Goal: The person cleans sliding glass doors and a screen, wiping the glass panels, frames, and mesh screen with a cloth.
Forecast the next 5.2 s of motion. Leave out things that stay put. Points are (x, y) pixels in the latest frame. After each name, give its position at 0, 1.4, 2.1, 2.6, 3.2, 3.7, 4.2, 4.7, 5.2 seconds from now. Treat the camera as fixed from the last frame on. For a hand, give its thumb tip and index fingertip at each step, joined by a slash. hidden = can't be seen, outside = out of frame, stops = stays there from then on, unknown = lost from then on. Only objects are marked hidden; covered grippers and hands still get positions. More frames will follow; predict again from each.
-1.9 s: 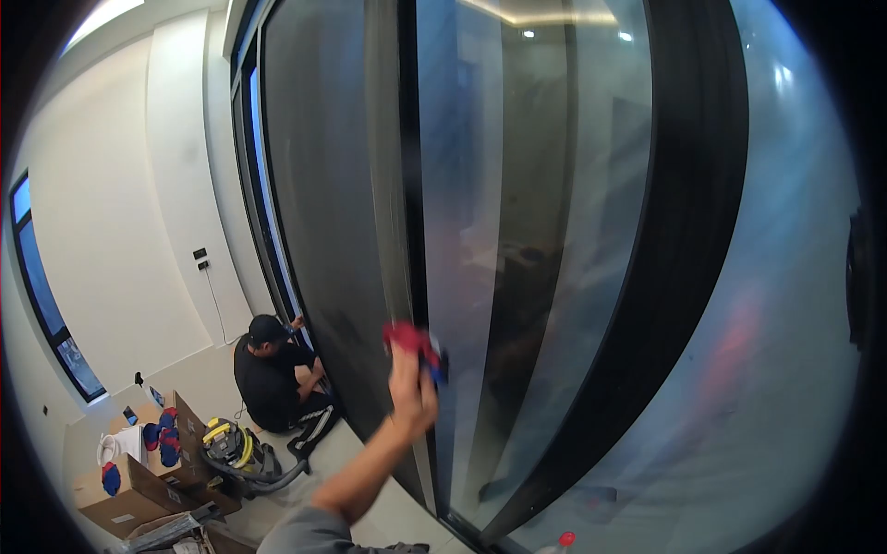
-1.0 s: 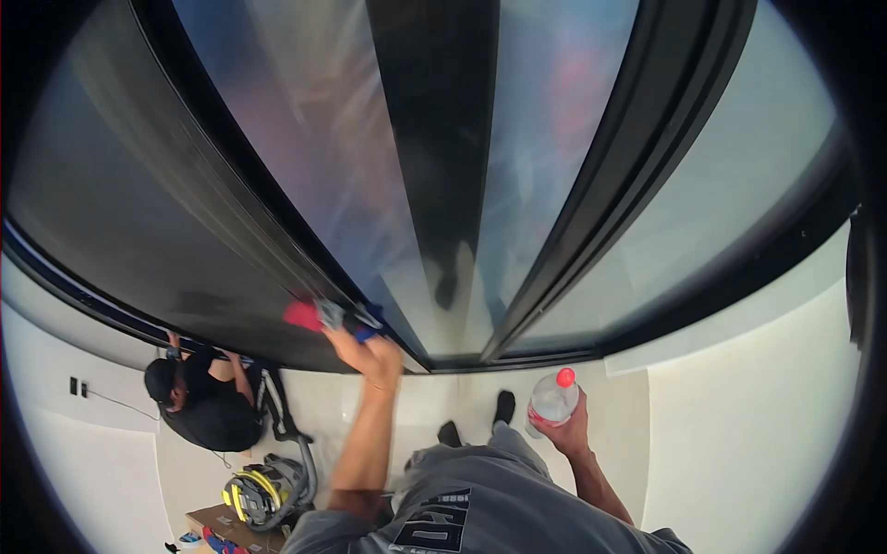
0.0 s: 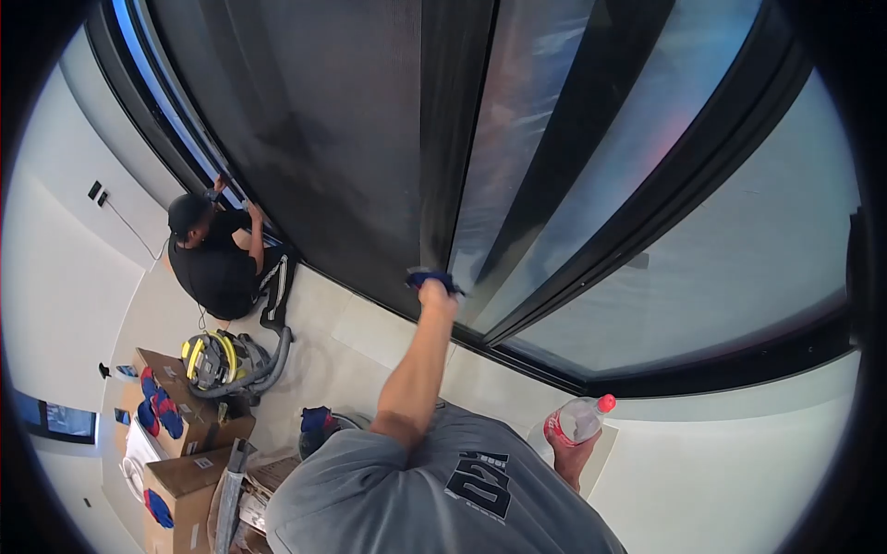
red, blue and gray cloth: (434, 281) hidden outside (752, 61) (747, 133) hidden hidden (803, 84) (626, 243)
clear plastic bottle with red cap and label: (572, 425) (583, 430) (591, 434) (590, 434) (602, 414) (619, 414) (637, 412) (588, 427) (597, 421)
left hand: (430, 270)/(432, 263) outside unknown
right hand: (549, 430)/(589, 413) (564, 431)/(599, 422) (574, 435)/(605, 428) (574, 434)/(605, 429) (593, 414)/(602, 407) unknown

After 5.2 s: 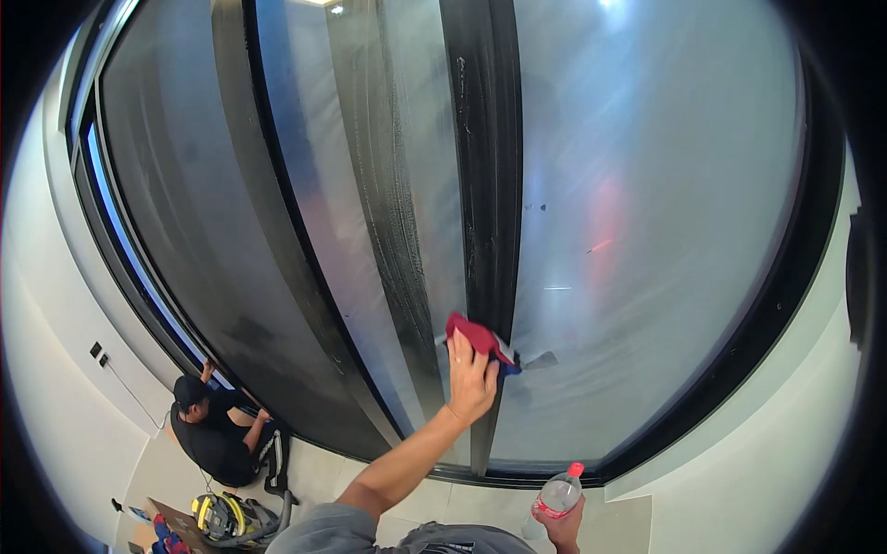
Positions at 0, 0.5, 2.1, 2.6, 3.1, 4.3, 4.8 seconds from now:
red, blue and gray cloth: (481, 345) hidden hidden hidden hidden (439, 365) (396, 348)
clear plastic bottle with red cap and label: (557, 499) (555, 504) hidden (581, 475) hidden (561, 498) (560, 498)
left hand: (495, 361)/(489, 336) (494, 24)/outside unknown

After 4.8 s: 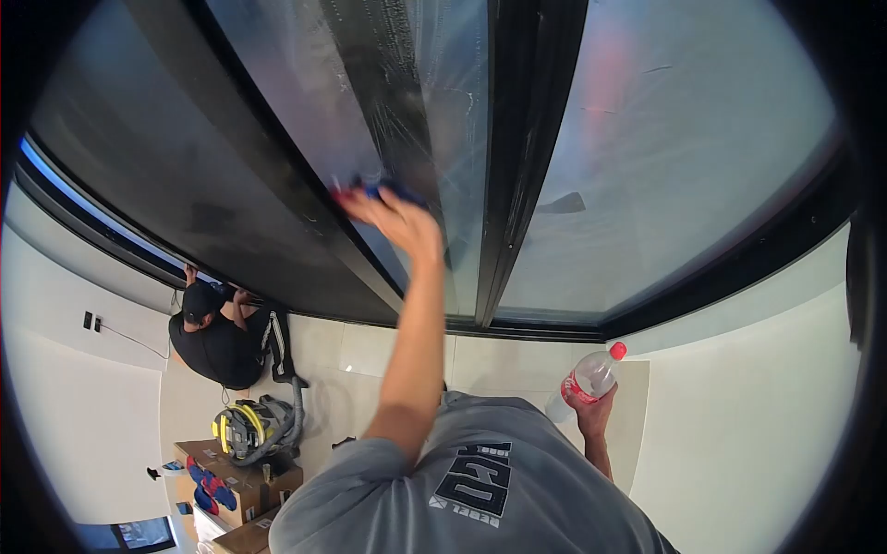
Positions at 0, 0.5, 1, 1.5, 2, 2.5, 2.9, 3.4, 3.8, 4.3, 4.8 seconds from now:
red, blue and gray cloth: (377, 197) (437, 189) (477, 265) (476, 218) (400, 210) (492, 262) (361, 144) (405, 340) (359, 378) (154, 112) (266, 192)
clear plastic bottle with red cap and label: (588, 382) (582, 381) (590, 381) (590, 380) (588, 379) (594, 382) (582, 380) (564, 368) (535, 384) (409, 332) (398, 340)
left hand: (389, 183)/(354, 180) (468, 205)/(446, 174) (489, 265)/(470, 259) (486, 229)/(481, 208) (420, 217)/(390, 209) (496, 260)/(495, 251) (385, 180)/(349, 146) (396, 339)/(407, 335) (355, 376)/(360, 369) (167, 136)/(140, 115) (280, 211)/(267, 190)
right hand: (568, 391)/(601, 372) (563, 393)/(596, 369) (569, 391)/(605, 372) (570, 390)/(603, 369) (568, 390)/(600, 370) (574, 390)/(607, 371) (562, 391)/(596, 369) (548, 380)/(581, 344) (521, 403)/(542, 361) (394, 355)/(425, 310) (382, 359)/(414, 321)

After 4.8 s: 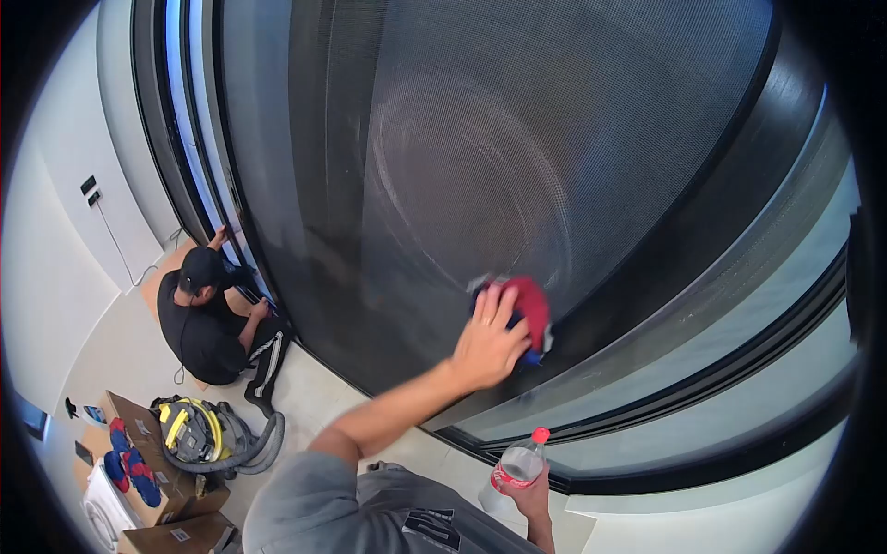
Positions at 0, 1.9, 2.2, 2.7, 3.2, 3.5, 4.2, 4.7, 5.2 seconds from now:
red, blue and gray cloth: (517, 314) hidden (484, 349) (376, 552) (323, 551) outside outside outside outside
clear plastic bottle with red cap and label: (516, 471) hidden (548, 470) (510, 494) outside outside outside hidden hidden

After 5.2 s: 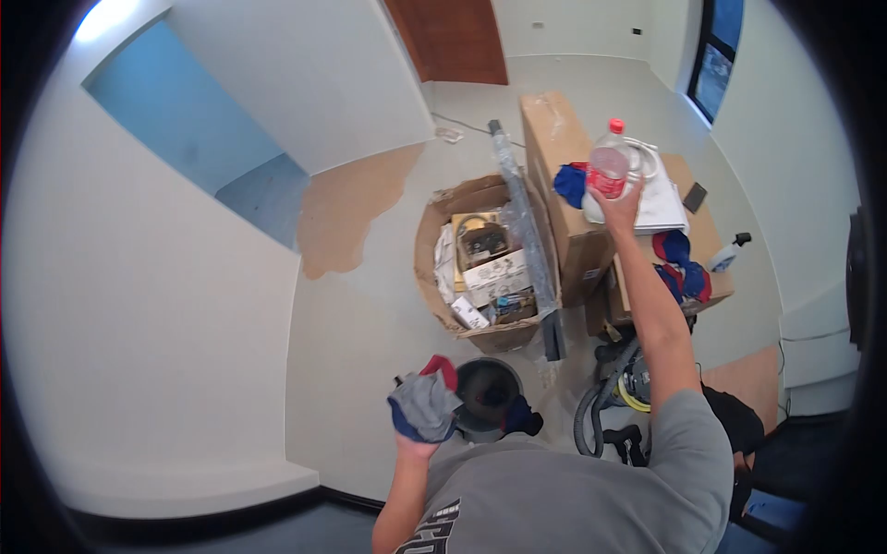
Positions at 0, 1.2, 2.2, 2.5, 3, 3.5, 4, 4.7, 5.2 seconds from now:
red, blue and gray cloth: (425, 400) (469, 387) outside outside outside outside outside outside outside
clear plastic bottle with red cap and label: (607, 172) (594, 205) stops
left hand: (448, 407)/(443, 383) (472, 369)/(480, 392) outside outside outside outside outside outside outside
right hand: (590, 190)/(642, 175) (455, 385)/(454, 383) outside outside outside outside outside outside outside

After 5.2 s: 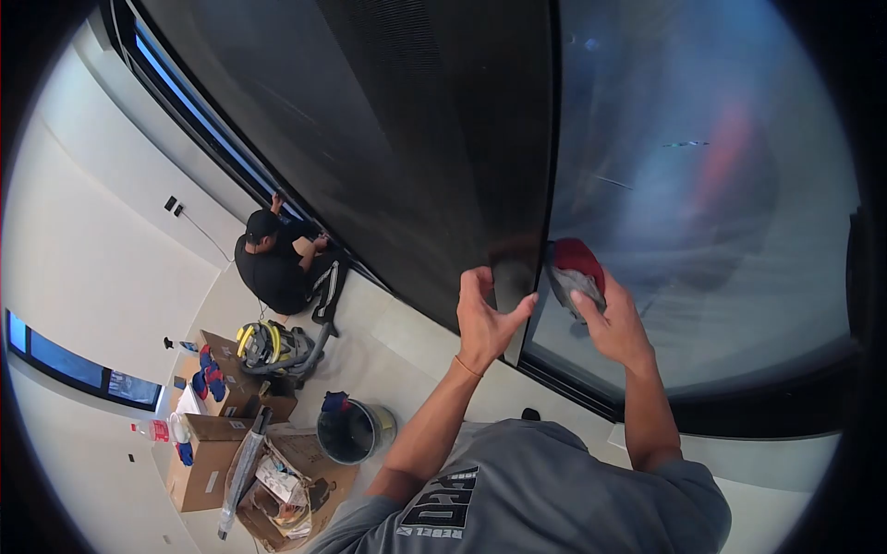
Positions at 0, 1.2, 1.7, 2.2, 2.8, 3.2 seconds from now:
red, blue and gray cloth: (574, 277) (535, 20) outside (525, 185) (535, 203) (539, 212)
black-framed sliding mesh screen door: (381, 132) (388, 46) (358, 7) (344, 39) (388, 104) (391, 173)
left hand: (531, 297)/(490, 279) (591, 333)/(554, 305) (594, 337)/(558, 303) (589, 336)/(553, 303) (586, 332)/(551, 300) (577, 327)/(543, 295)
right hand: (578, 291)/(580, 262) (605, 25)/outside outside (588, 120)/(580, 80) (560, 261)/(543, 258) (566, 226)/(550, 220)

